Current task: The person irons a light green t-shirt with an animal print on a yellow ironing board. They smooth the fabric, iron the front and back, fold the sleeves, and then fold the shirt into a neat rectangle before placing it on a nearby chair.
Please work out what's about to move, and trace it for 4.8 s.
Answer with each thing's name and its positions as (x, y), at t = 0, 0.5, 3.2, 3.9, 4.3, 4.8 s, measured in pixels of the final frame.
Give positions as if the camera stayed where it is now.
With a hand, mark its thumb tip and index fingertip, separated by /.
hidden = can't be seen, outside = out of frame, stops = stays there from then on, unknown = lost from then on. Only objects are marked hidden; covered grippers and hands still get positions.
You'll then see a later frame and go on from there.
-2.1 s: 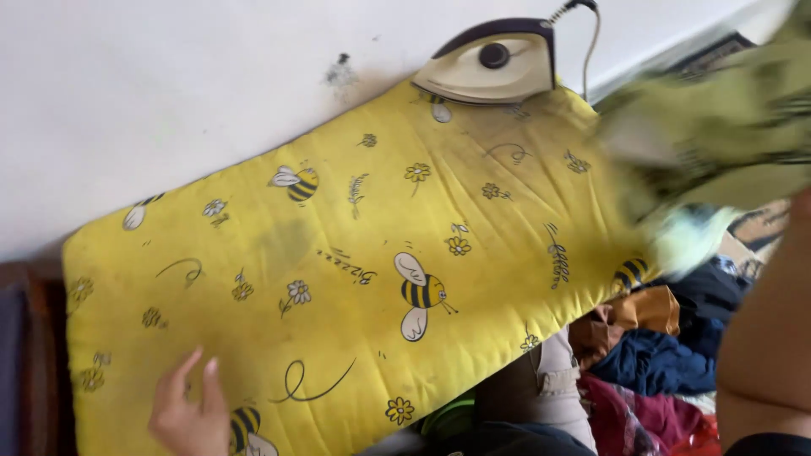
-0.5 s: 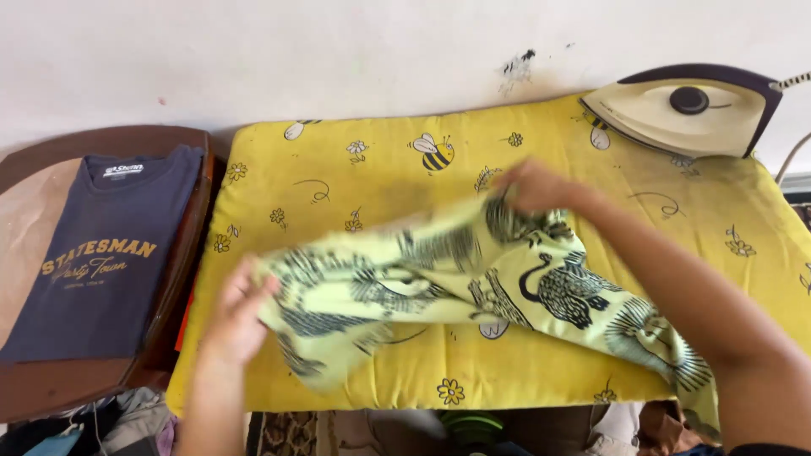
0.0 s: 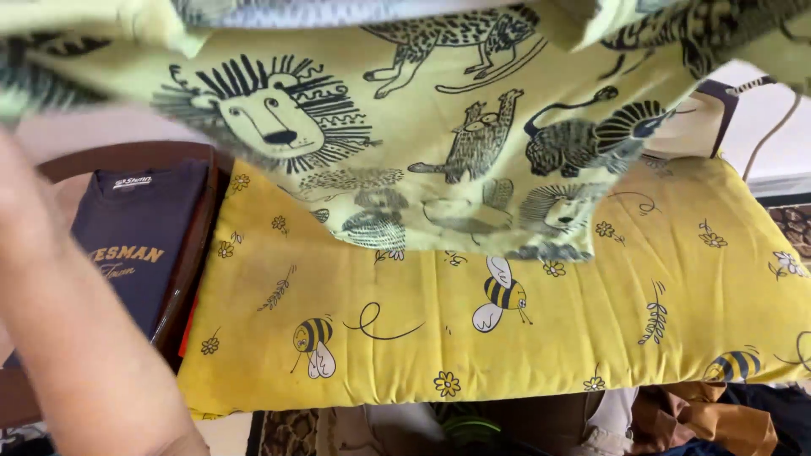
light green animal-print t-shirt: (450, 212) (429, 157) (439, 314) (446, 297) (454, 311) (471, 318)

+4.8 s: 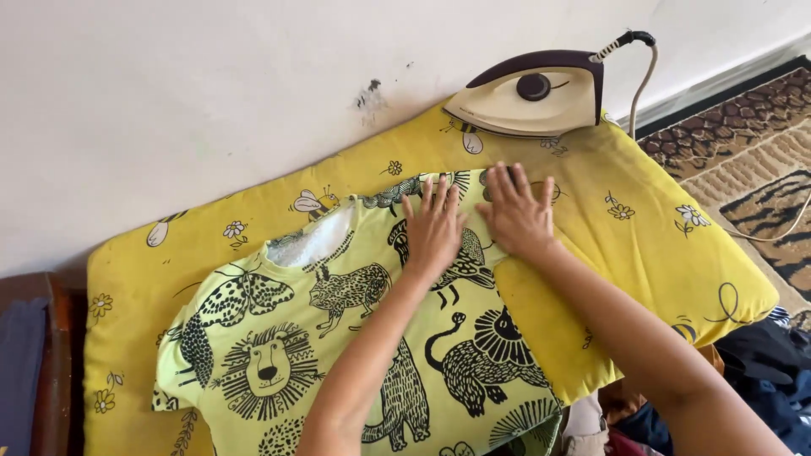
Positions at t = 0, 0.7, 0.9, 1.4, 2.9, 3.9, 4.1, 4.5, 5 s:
light green animal-print t-shirt: (405, 367) (389, 360) (397, 370) (409, 369) (390, 363) (402, 359) (408, 357) (404, 353) (395, 355)
cream and purple clothes iron: (532, 95) (524, 106) (527, 181) (490, 171) (493, 166) (510, 226) (480, 233) (363, 194) (537, 159)
left hand: (479, 215)/(465, 187) (391, 197)/(375, 189) (395, 192)/(376, 185) (377, 190)/(369, 168) (176, 344)/(170, 346) (135, 333)/(99, 334) (159, 324)/(138, 329) (195, 294)/(185, 295) (225, 316)/(205, 313)
right hand: (473, 201)/(488, 173) (507, 91)/(528, 77) (496, 183)/(528, 151) (465, 189)/(480, 151) (466, 182)/(485, 147) (480, 238)/(502, 205) (453, 247)/(470, 210) (345, 212)/(350, 179) (504, 165)/(524, 134)

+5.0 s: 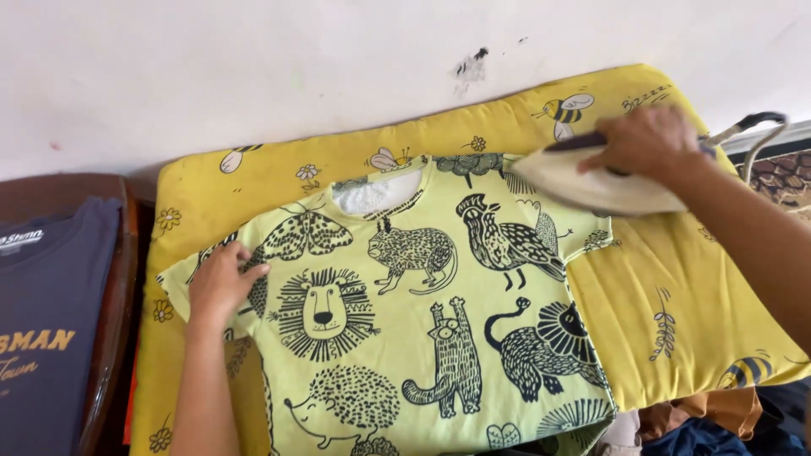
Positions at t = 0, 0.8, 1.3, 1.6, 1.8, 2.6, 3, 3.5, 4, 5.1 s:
light green animal-print t-shirt: (424, 342) (421, 310) (413, 279) (415, 286) (436, 302) (450, 343) (456, 345) (474, 343) (478, 337) (464, 337)
cream and purple clothes iron: (608, 175) (608, 131) (608, 131) (608, 131) (608, 131) (608, 131) (601, 137) (485, 285) (398, 247) (306, 237)
left hand: (269, 270)/(250, 263) (255, 176)/(245, 176) (262, 258)/(237, 253) (294, 401)/(271, 398) (294, 423)/(294, 432) (232, 246)/(222, 264) (227, 256)/(212, 253) (236, 252)/(208, 240) (215, 259)/(169, 245) (257, 319)/(253, 330)
right hand: (576, 174)/(601, 147) (516, 148)/(520, 146) (528, 204)/(545, 194) (549, 318)/(570, 316) (621, 310)/(626, 320) (499, 202)/(520, 196) (572, 118)/(600, 103) (452, 293)/(468, 269) (372, 271)/(384, 230) (287, 255)/(291, 216)

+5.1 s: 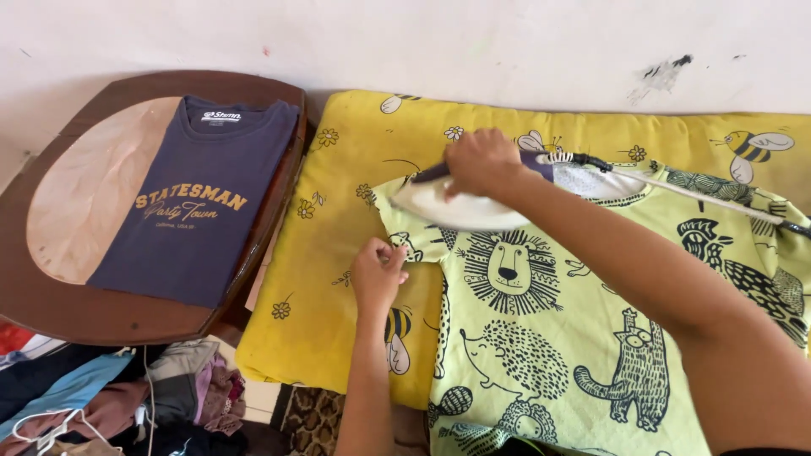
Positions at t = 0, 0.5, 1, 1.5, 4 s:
light green animal-print t-shirt: (596, 348) (592, 352) (599, 345) (586, 340) (556, 334)
cream and purple clothes iron: (471, 193) (444, 193) (556, 260) (522, 212) outside
left hand: (402, 252)/(393, 260) (395, 258)/(375, 250) (451, 357)/(430, 334) (432, 372)/(406, 338) unknown
right hand: (447, 204)/(462, 168) (422, 205)/(435, 168) (516, 260)/(548, 234) (488, 214)/(522, 195) outside

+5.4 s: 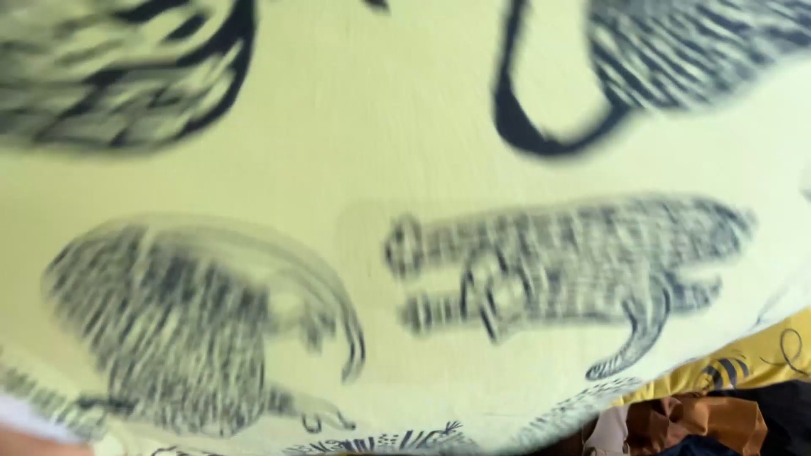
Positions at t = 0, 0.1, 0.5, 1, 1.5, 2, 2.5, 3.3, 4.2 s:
light green animal-print t-shirt: (440, 240) (439, 233) (423, 256) (441, 255) (450, 273) (443, 251) (443, 247) (434, 237) (431, 249)
cream and purple clothes iron: (649, 118) (649, 118) (649, 118) (649, 118) (649, 118) (649, 118) (649, 118) (649, 118) (619, 88)

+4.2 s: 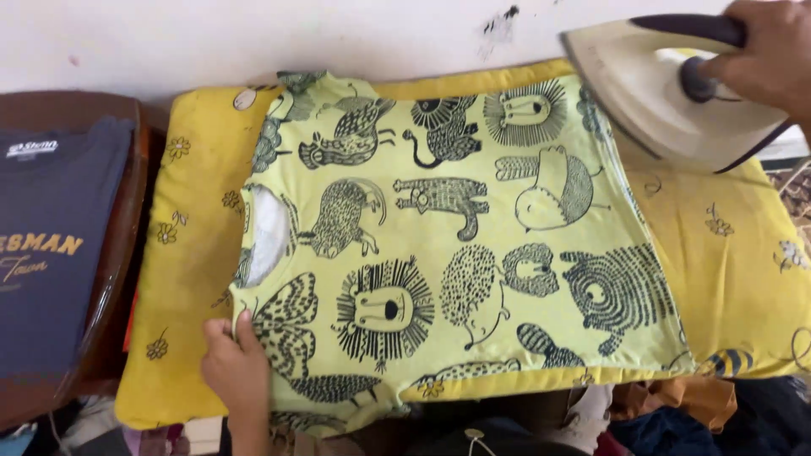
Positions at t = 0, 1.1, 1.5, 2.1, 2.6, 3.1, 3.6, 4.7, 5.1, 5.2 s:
light green animal-print t-shirt: (437, 241) (433, 244) (432, 238) (427, 247) (434, 242) (436, 239) (431, 239) (419, 240) (430, 251) (432, 243)
cream and purple clothes iron: (678, 91) (565, 338) (497, 370) (497, 215) (590, 148) (592, 251) (533, 140) (454, 270) (612, 340) (594, 336)
left hand: (243, 312)/(239, 334) (246, 316)/(232, 308) (243, 313)/(230, 305) (242, 314)/(231, 308) (243, 320)/(228, 311) (240, 324)/(225, 314) (238, 321)/(226, 311) (236, 320)/(223, 310) (256, 343)/(221, 335) (249, 348)/(211, 334)
right hand: (691, 68)/(721, 53) (539, 347)/(574, 315) (475, 394)/(488, 349) (468, 197)/(512, 196) (565, 135)/(607, 123) (574, 245)/(608, 237) (498, 134)/(542, 118) (443, 268)/(476, 244) (621, 346)/(656, 319) (602, 347)/(637, 324)

